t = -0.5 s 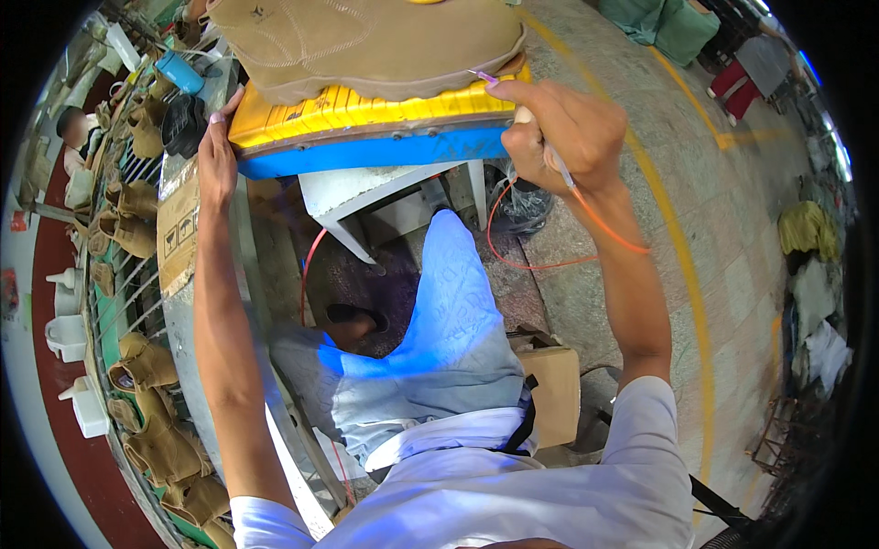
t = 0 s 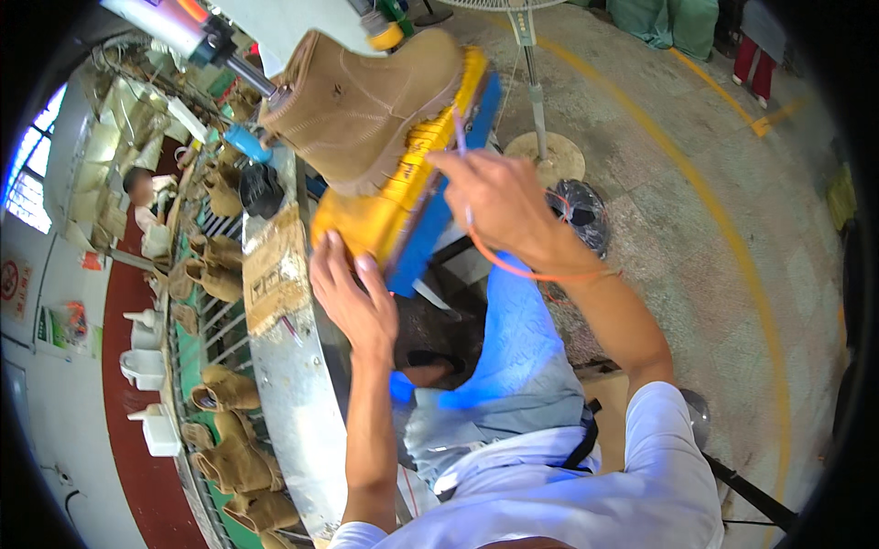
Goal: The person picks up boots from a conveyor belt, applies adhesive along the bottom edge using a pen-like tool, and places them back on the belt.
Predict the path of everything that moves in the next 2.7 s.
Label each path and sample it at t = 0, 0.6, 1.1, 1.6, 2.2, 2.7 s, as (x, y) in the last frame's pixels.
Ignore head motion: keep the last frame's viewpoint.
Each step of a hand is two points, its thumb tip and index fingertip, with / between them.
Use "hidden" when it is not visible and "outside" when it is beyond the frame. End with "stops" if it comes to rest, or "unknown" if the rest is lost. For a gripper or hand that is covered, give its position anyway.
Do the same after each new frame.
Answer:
tan suede boot: (364, 107) (298, 139) (206, 310) (192, 355) (192, 355) hidden
brown rubber sole: (401, 148) (370, 150) (349, 152) (251, 328) (155, 379) hidden
pen-like tool with orange tube: (461, 148) (492, 151) (512, 140) (397, 258) (357, 297) (441, 370)
yellow and blue swivel platform: (409, 189) (356, 206) stops
left hand: (354, 251)/(331, 229) (253, 118)/(270, 110) (174, 283)/(187, 281) (206, 313)/(246, 291) (185, 356)/(186, 344) (407, 354)/(420, 347)
right hand: (456, 181)/(437, 147) (410, 165)/(429, 108) (437, 148)/(451, 91) (342, 279)/(341, 197) (358, 297)/(345, 285) (473, 386)/(459, 371)

